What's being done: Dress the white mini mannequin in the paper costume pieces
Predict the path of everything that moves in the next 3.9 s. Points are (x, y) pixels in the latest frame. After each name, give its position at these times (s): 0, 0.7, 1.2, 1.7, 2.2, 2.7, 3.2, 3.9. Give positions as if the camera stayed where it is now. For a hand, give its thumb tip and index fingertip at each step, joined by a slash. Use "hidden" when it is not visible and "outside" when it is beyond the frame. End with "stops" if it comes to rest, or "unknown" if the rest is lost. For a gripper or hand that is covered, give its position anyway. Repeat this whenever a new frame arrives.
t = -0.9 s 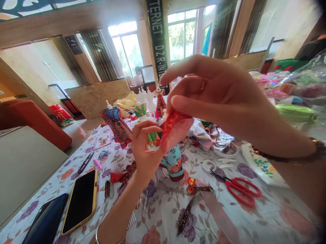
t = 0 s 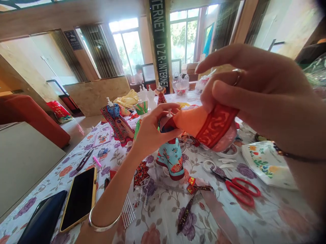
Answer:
red costume top with orange sleeves: (193, 124) (193, 126) (190, 132) (189, 137) (184, 138) (185, 136) (186, 139) (179, 137)
left hand: (181, 132)/(181, 109) (183, 138)/(182, 110) (176, 132)/(178, 110) (176, 133)/(180, 110) (174, 133)/(179, 110) (174, 131)/(179, 110) (174, 129)/(179, 109) (176, 140)/(162, 105)
right hand: (210, 88)/(197, 75) (219, 105)/(208, 80) (220, 155)/(213, 122) (212, 157)/(205, 135) (198, 154)/(190, 156) (196, 154)/(196, 148) (187, 154)/(194, 147) (208, 143)/(214, 142)

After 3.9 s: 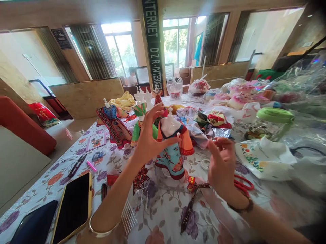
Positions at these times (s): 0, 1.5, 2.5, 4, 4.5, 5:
red costume top with orange sleeves: (181, 136) (176, 136) (167, 128) (162, 125) (154, 124) (154, 123)
white mini mannequin with blue floral skirt: (171, 152) (167, 151) (164, 148) (163, 150) stops
left hand: (179, 139)/(165, 105) (165, 124)/(168, 115) (163, 130)/(162, 116) (146, 130)/(151, 121) (140, 127)/(151, 127) (140, 127)/(152, 129)
right hand: (208, 141)/(213, 141) (175, 125)/(172, 127) (168, 132)/(164, 115) (161, 132)/(161, 100) (156, 126)/(147, 110) (155, 125)/(150, 116)

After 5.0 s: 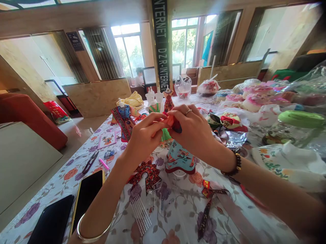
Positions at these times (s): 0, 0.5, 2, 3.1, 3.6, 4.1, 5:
red costume top with orange sleeves: (173, 123) (172, 124) (169, 127) (177, 128) (183, 131) (183, 130) (185, 133)
left hand: (159, 127)/(171, 129) (160, 127)/(172, 128) (168, 127)/(168, 126) (167, 135)/(171, 128) (181, 123)/(181, 115) (180, 131)/(180, 116) (185, 131)/(179, 122)
right hand: (173, 125)/(168, 115) (173, 124)/(169, 118) (172, 122)/(168, 122) (180, 135)/(170, 112) (190, 124)/(185, 116) (188, 131)/(185, 115) (189, 126)/(187, 126)

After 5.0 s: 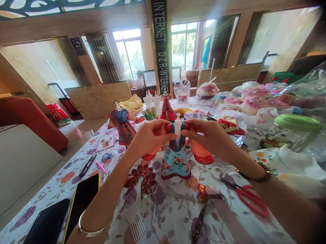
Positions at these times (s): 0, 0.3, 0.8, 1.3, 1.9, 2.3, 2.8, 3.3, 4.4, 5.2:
red costume top with orange sleeves: (178, 138) (179, 138) (177, 136) (178, 135) (177, 132) (176, 133) (177, 131) stops
white mini mannequin with blue floral skirt: (176, 155) (177, 155) (176, 155) (178, 156) (180, 156) (178, 156) (180, 156) (182, 157) (183, 157) (185, 160)
left hand: (177, 136)/(173, 127) (172, 130)/(173, 125) (173, 133)/(174, 123) (174, 140)/(165, 136) (173, 141)/(173, 143) (171, 141)/(171, 143) (172, 136)/(171, 140) (174, 138)/(175, 142) (176, 140)/(177, 143) (179, 141)/(178, 142)
right hand: (181, 131)/(181, 130) (187, 125)/(185, 132) (185, 129)/(183, 129) (187, 137)/(189, 123) (182, 136)/(178, 121) (179, 136)/(175, 119) (181, 133)/(176, 119) (178, 133)/(175, 119) (184, 134)/(176, 135) (181, 132)/(180, 123)

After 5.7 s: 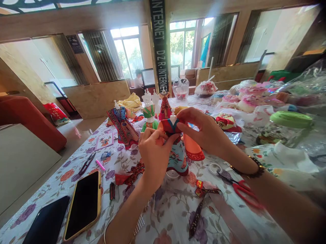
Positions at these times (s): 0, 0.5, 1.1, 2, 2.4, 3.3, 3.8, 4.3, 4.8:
white mini mannequin with blue floral skirt: (176, 153) (173, 153) (172, 152) (169, 153) stops
left hand: (176, 133)/(169, 139) (178, 136)/(168, 118) (173, 130)/(171, 120) (175, 132)/(174, 120) (172, 132)/(173, 119) (160, 138)/(161, 135) (168, 132)/(167, 123) (179, 135)/(175, 126) (174, 135)/(172, 125)
right hand: (178, 126)/(178, 119) (176, 136)/(178, 121) (178, 139)/(178, 122) (170, 143)/(171, 143) (174, 142)/(175, 145) (175, 142)/(178, 144) (174, 142)/(191, 132) (172, 143)/(189, 127) (199, 141)/(201, 139)

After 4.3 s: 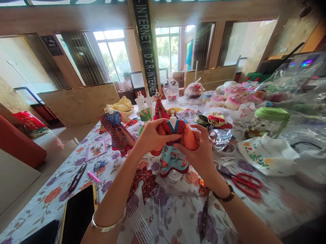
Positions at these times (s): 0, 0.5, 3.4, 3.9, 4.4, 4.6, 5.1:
red costume top with orange sleeves: (174, 129) (172, 131) (162, 163) (184, 133) (183, 130) (182, 130) (183, 128)
white mini mannequin with blue floral skirt: (174, 153) (172, 154) (179, 176) (178, 151) (179, 149) stops
right hand: (174, 145)/(190, 127) (202, 140)/(202, 138) (175, 158)/(170, 158) (185, 141)/(182, 146) (189, 138)/(185, 142) (191, 139)/(186, 143) (203, 156)/(199, 156)

